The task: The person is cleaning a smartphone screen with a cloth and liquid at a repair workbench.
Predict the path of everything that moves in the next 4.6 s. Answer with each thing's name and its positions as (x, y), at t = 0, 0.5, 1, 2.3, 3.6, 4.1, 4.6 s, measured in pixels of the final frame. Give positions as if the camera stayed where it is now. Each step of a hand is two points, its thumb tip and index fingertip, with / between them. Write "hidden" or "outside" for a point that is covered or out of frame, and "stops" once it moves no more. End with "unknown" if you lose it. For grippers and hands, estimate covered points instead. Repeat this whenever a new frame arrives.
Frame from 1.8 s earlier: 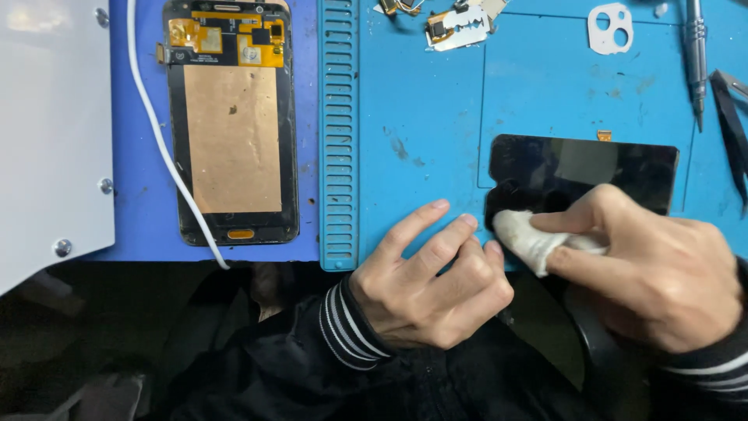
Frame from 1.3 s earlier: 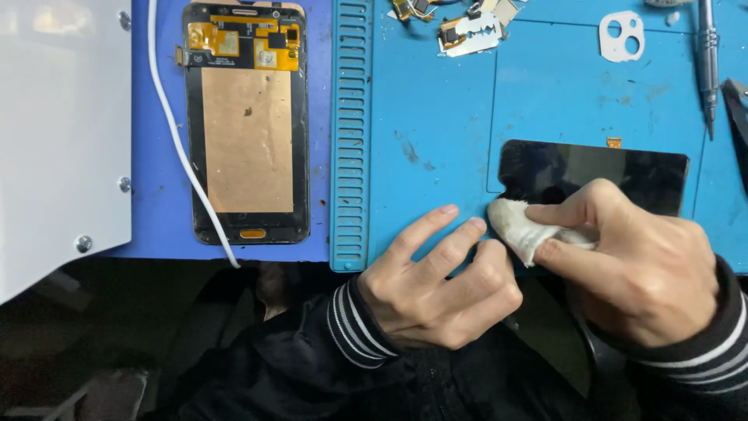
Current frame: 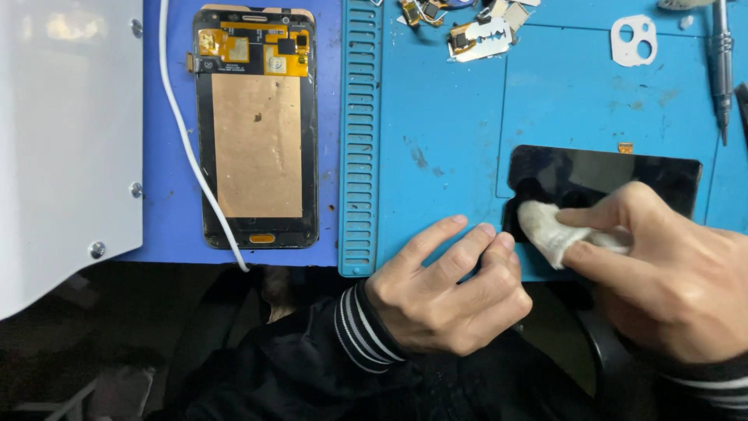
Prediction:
white cleaning cloth: (553, 233) (563, 240) (547, 223) (601, 225) hidden (590, 203) (594, 197)
right hand: (590, 262)/(554, 232) (613, 280)/(564, 238) (614, 266)/(564, 228) (655, 271)/(598, 229) unknown

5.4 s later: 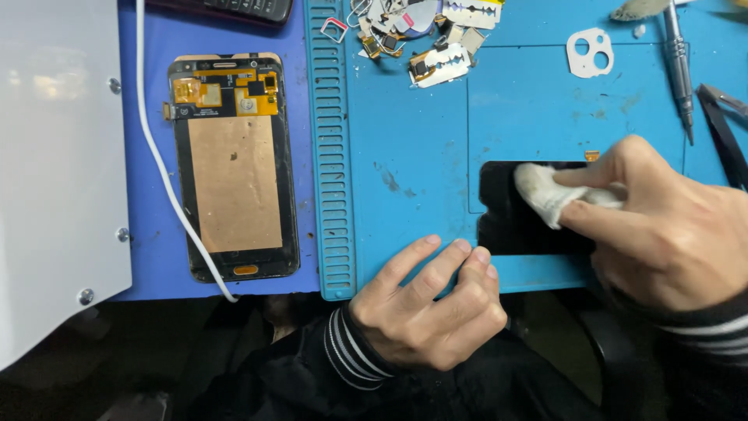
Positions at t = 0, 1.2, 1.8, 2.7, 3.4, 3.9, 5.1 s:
white cleaning cloth: (548, 194) (563, 179) (525, 166) (522, 189) (508, 193) (508, 192) (512, 187)
black notched phone screen: (574, 208) (582, 207) (569, 201) (583, 211) (573, 228) stops
left hand: (482, 256)/(481, 281) (489, 256)/(490, 273) (481, 243)/(481, 238) (483, 250)/(488, 252) (487, 269)/(504, 263) stops
right hand: (610, 230)/(560, 197) (618, 207)/(565, 187) (581, 192)/(531, 180) (553, 210)/(517, 191) (545, 220)/(520, 208) (543, 210)/(512, 194) (549, 224)/(528, 203)

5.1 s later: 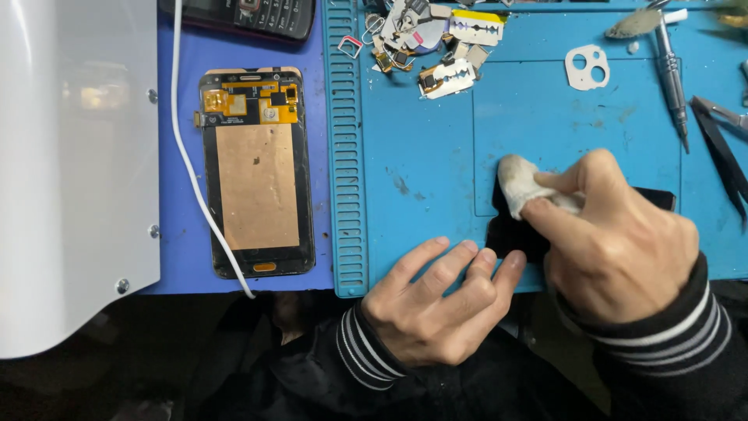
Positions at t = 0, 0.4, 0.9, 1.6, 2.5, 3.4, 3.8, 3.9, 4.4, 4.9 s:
white cleaning cloth: (524, 187) (525, 209) (518, 229) (565, 254) (512, 224) (523, 210) (525, 243) (528, 187) (533, 217) (529, 234)
left hand: (502, 261)/(517, 256) (503, 259)/(515, 257) (504, 260)/(512, 260) (500, 261)/(509, 259) (506, 278)/(496, 285) (501, 273)/(495, 283) stops
right hand: (559, 222)/(539, 202) (560, 220)/(527, 202) (557, 251)/(519, 218) (601, 297)/(561, 260) (550, 269)/(517, 238) (565, 257)/(528, 232) (570, 263)/(535, 234) (559, 214)/(538, 206) (580, 240)/(539, 212) (579, 249)/(540, 228)

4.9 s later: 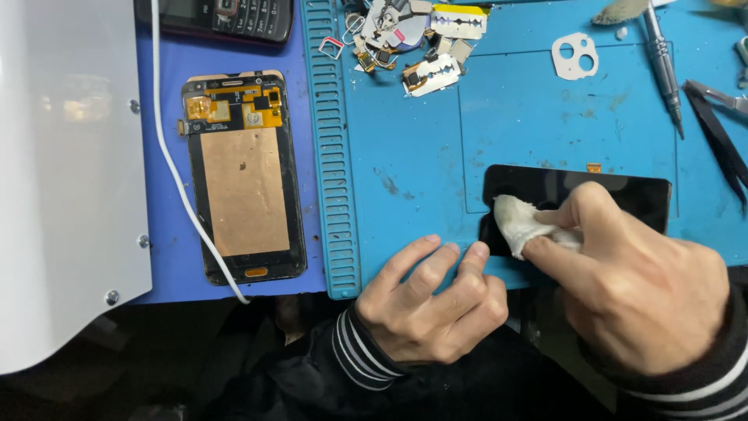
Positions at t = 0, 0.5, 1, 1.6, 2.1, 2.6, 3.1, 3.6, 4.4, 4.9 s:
white cleaning cloth: (522, 226) (520, 173) (523, 178) (523, 182) (525, 185) (543, 207) (515, 212) (504, 188) (508, 184) (506, 198)
left hand: (493, 267)/(486, 279) (489, 261)/(482, 278) (490, 259)/(481, 277) (488, 259)/(479, 277) (488, 259)/(482, 276) (488, 260)/(481, 277) (489, 262)/(480, 276) (490, 263)/(483, 275) (492, 263)/(485, 276) (493, 264)/(507, 259)
right hand: (572, 239)/(532, 220) (560, 187)/(537, 176) (579, 204)/(537, 181) (583, 222)/(533, 188) (586, 221)/(531, 187) (601, 246)/(541, 198) (570, 250)/(524, 219) (555, 229)/(514, 205) (545, 207)/(504, 187) (542, 210)/(508, 194)

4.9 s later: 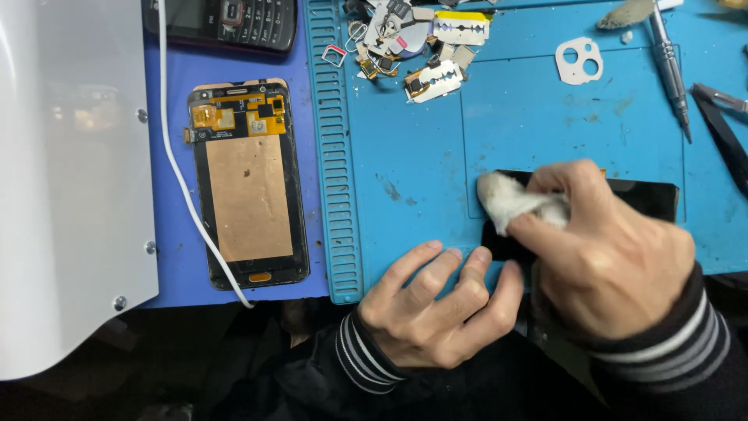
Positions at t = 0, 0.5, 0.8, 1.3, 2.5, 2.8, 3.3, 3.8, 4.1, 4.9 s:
white cleaning cloth: (510, 202) (518, 187) (509, 187) (559, 215) (589, 211) (576, 205) (545, 187) (527, 178) (536, 190) (566, 246)
black notched phone screen: (579, 221) (581, 220) (581, 223) (580, 222) (582, 223) (582, 220) (568, 216) (590, 210) (592, 226) (582, 228)
left hand: (496, 270)/(510, 265) (494, 258)/(512, 254) (498, 258)/(512, 253) (495, 256)/(515, 251) (500, 254)/(513, 252) (501, 257)/(515, 252) (493, 248)/(506, 246) (483, 252)/(515, 245) (484, 258)/(519, 258) (494, 262)/(514, 259)
right hand: (545, 215)/(512, 199) (567, 216)/(534, 194) (556, 210)/(526, 199) (607, 257)/(561, 218) (617, 247)/(577, 205) (620, 247)/(571, 200) (577, 221)/(541, 205) (586, 214)/(538, 201) (577, 227)/(544, 214) (618, 289)/(568, 246)

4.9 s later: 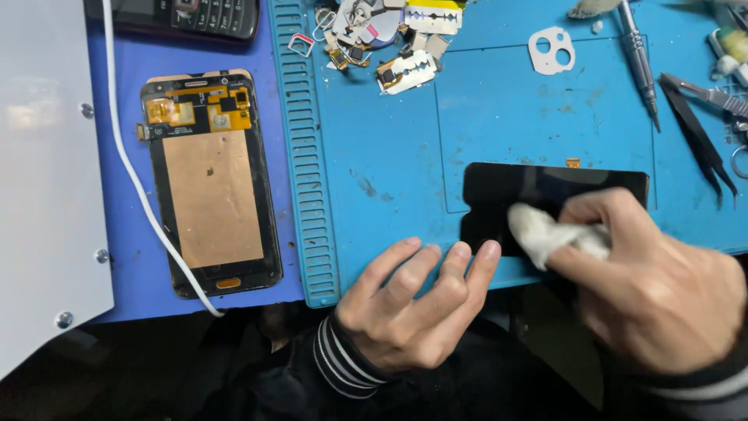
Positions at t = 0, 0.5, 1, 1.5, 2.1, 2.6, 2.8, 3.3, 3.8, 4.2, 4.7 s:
white cleaning cloth: (542, 235) (520, 230) (494, 185) (493, 188) (500, 187) (496, 182) (511, 208) (514, 215) (492, 192) (562, 203) (519, 193)
black notched phone screen: (554, 213) (541, 212) (536, 212) (535, 211) (533, 212) (532, 210) (529, 210) (530, 212) (544, 214) (552, 218) (557, 215)
right hand: (593, 275)/(544, 234) (568, 258)/(527, 233) (541, 217)/(502, 201) (534, 221)/(497, 202) (550, 214)/(509, 193) (547, 209)/(491, 178) (558, 226)/(498, 191) (555, 229)/(500, 196) (527, 217)/(497, 200) (592, 245)/(554, 208) (560, 222)/(532, 204)

